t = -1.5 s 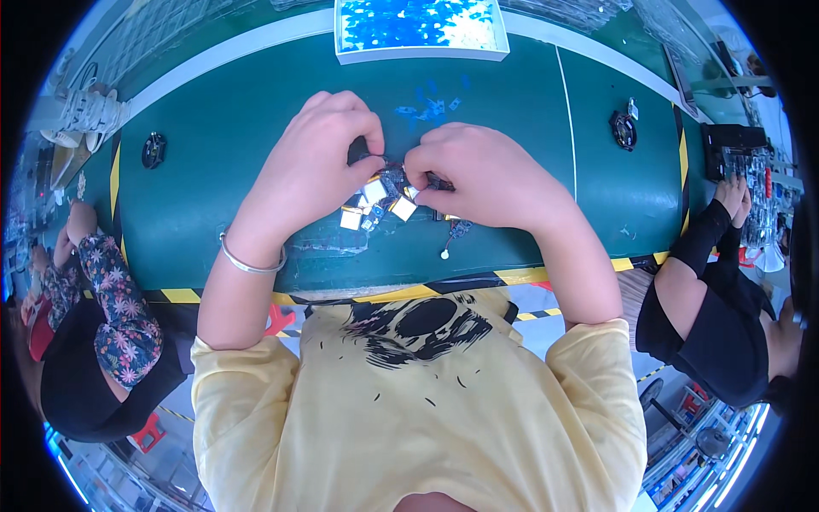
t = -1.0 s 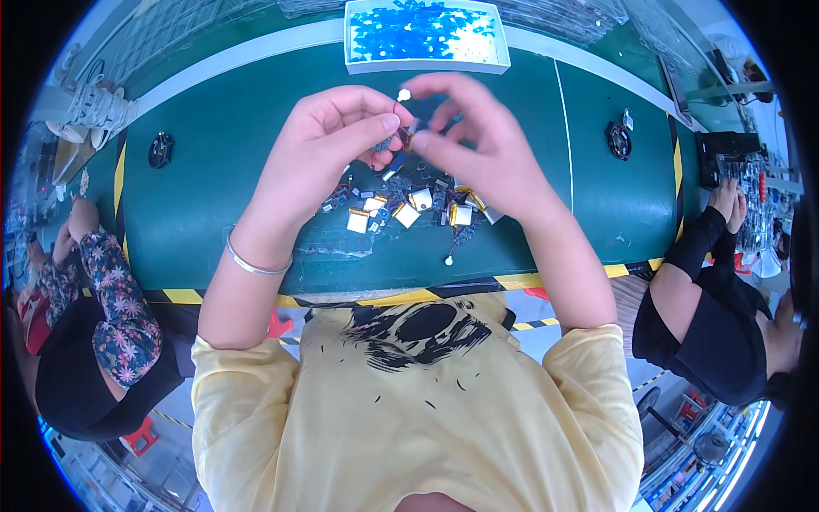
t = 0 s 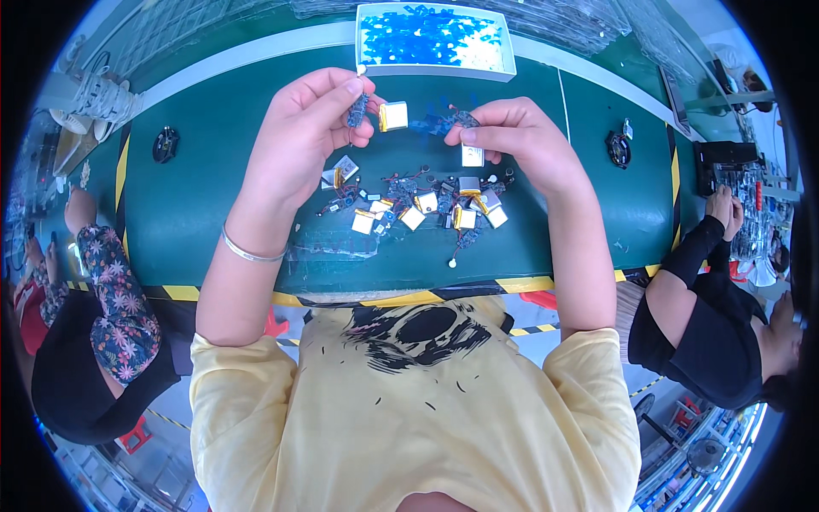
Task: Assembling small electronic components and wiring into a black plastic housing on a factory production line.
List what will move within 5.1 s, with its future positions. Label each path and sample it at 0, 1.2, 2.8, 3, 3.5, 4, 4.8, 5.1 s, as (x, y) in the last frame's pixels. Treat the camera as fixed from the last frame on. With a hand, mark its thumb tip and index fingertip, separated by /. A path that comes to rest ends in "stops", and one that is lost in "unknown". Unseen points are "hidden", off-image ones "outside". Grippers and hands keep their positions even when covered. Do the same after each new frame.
round black plastic housing: (165, 145) (165, 145) (165, 145) (165, 145) (191, 144) (367, 100) (421, 130) (418, 130)
wired circuit board with silver battery: (374, 114) (436, 165) (432, 143) (449, 135) (483, 130) (473, 133) (465, 149) (464, 152)
wired circuit board with silver battery: (467, 136) hidden (458, 174) stops
left hand: (361, 82)/(376, 92) (433, 141)/(437, 149) (397, 112)/(419, 112) (402, 108)/(431, 111) (181, 142)/(171, 114) (366, 97)/(373, 76) (422, 131)/(430, 107) (422, 134)/(434, 112)
right hand: (461, 137)/(448, 139) (442, 137)/(452, 134) (407, 162)/(422, 120) (437, 135)/(440, 121) (484, 123)/(482, 109) (466, 132)/(475, 125) (447, 146)/(460, 136) (448, 149)/(462, 141)

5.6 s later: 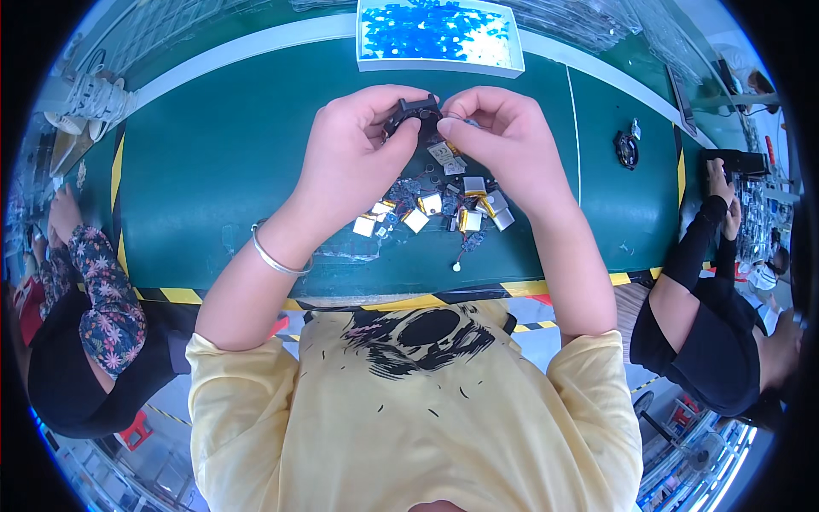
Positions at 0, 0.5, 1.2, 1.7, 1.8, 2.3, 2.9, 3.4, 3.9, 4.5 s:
round black plastic housing: (412, 116) (411, 113) (407, 125) (406, 138) (408, 153) (414, 142) (416, 156) (415, 164) (390, 139) (406, 128)
wired circuit board with silver battery: (450, 138) (443, 134) (445, 130) (440, 117) (433, 122) (410, 83) (415, 90) (423, 103) (383, 82) (431, 91)
left hand: (418, 124)/(430, 101) (421, 119)/(429, 97) (407, 108)/(423, 101) (406, 114)/(416, 114) (425, 135)/(427, 138) (414, 104)/(430, 105) (369, 108)/(380, 102) (378, 108)/(385, 104) (396, 94)/(400, 97) (405, 120)/(422, 95)
right hand: (442, 128)/(449, 127) (435, 123)/(441, 125) (437, 130)/(445, 123) (452, 124)/(459, 121) (446, 121)/(451, 119) (445, 128)/(438, 113) (405, 133)/(415, 124) (427, 117)/(436, 118) (451, 106)/(454, 85) (435, 120)/(440, 108)

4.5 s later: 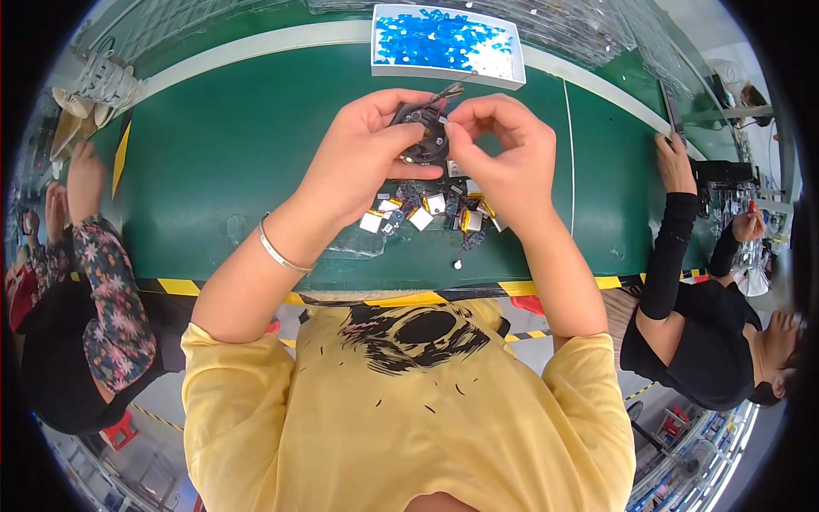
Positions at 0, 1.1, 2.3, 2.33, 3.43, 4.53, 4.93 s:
round black plastic housing: (421, 133) (416, 126) (629, 165) stops
round black plastic housing: hidden (163, 164) (163, 164) (163, 164) (163, 164) (220, 97) (356, 111)
wired circuit board with silver battery: (445, 97) (440, 84) (639, 151) stops
wired circuit board with silver battery: (456, 168) (456, 168) (436, 168) (436, 164) (420, 136) (476, 139) (450, 128)
left hand: (421, 127)/(438, 102) (424, 118)/(445, 101) (451, 145)/(455, 150) (451, 145)/(454, 149) (425, 126)/(430, 125) (269, 95)/(253, 78) (395, 96)/(410, 77)
right hand: (450, 129)/(456, 117) (496, 106)/(484, 97) (468, 135)/(463, 129) (466, 134)/(460, 129) (535, 72)/(528, 57) (488, 140)/(488, 135) (466, 132)/(468, 127)

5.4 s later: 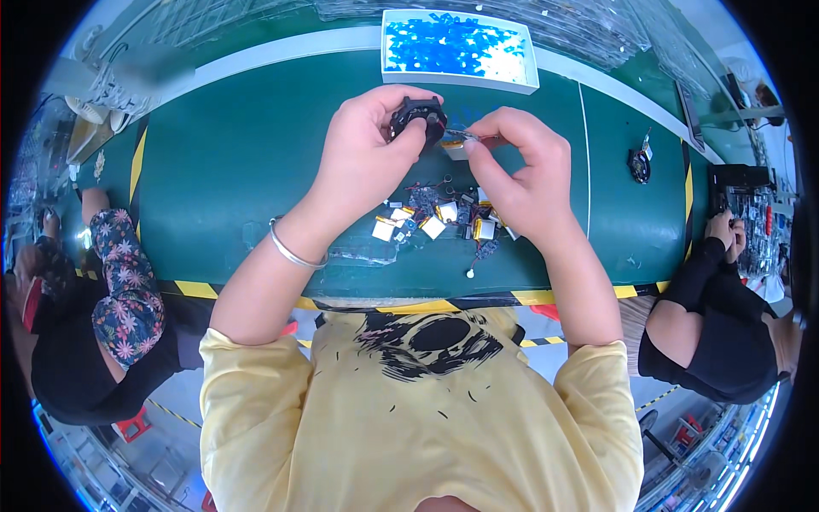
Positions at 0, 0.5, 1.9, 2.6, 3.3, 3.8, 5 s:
round black plastic housing: (417, 123) (421, 127) (432, 139) (410, 166) (384, 198) (388, 187) (448, 146)
wired circuit board with silver battery: (458, 141) (456, 143) (459, 134) (471, 145) (441, 109) (439, 110) (444, 100)
left hand: (426, 121)/(439, 101) (424, 127)/(436, 111) (425, 125)/(439, 124) (478, 173)/(456, 170) (466, 120)/(467, 127) (463, 134)/(463, 127) (442, 143)/(459, 113)
right hand: (474, 143)/(479, 133) (471, 144)/(478, 137) (470, 134)/(470, 127) (497, 146)/(481, 127) (490, 140)/(488, 130) (483, 146)/(482, 139) (479, 134)/(485, 123)

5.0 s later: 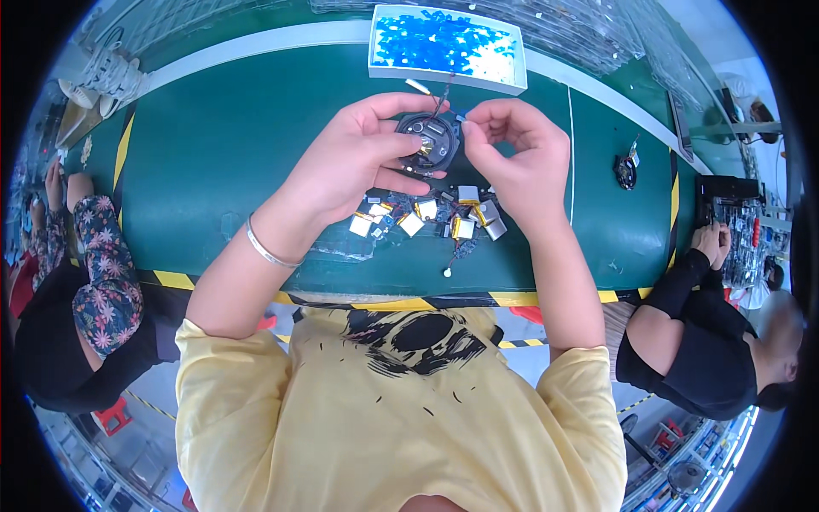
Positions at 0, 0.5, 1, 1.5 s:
wired circuit board with silver battery: (430, 95) (448, 108) (440, 113) (434, 99)
left hand: (424, 138)/(445, 109) (430, 150)/(447, 121) (426, 166)/(440, 126) (415, 126)/(434, 115)
right hand: (464, 132)/(471, 120) (453, 144)/(456, 136) (443, 144)/(446, 136) (478, 137)/(482, 137)

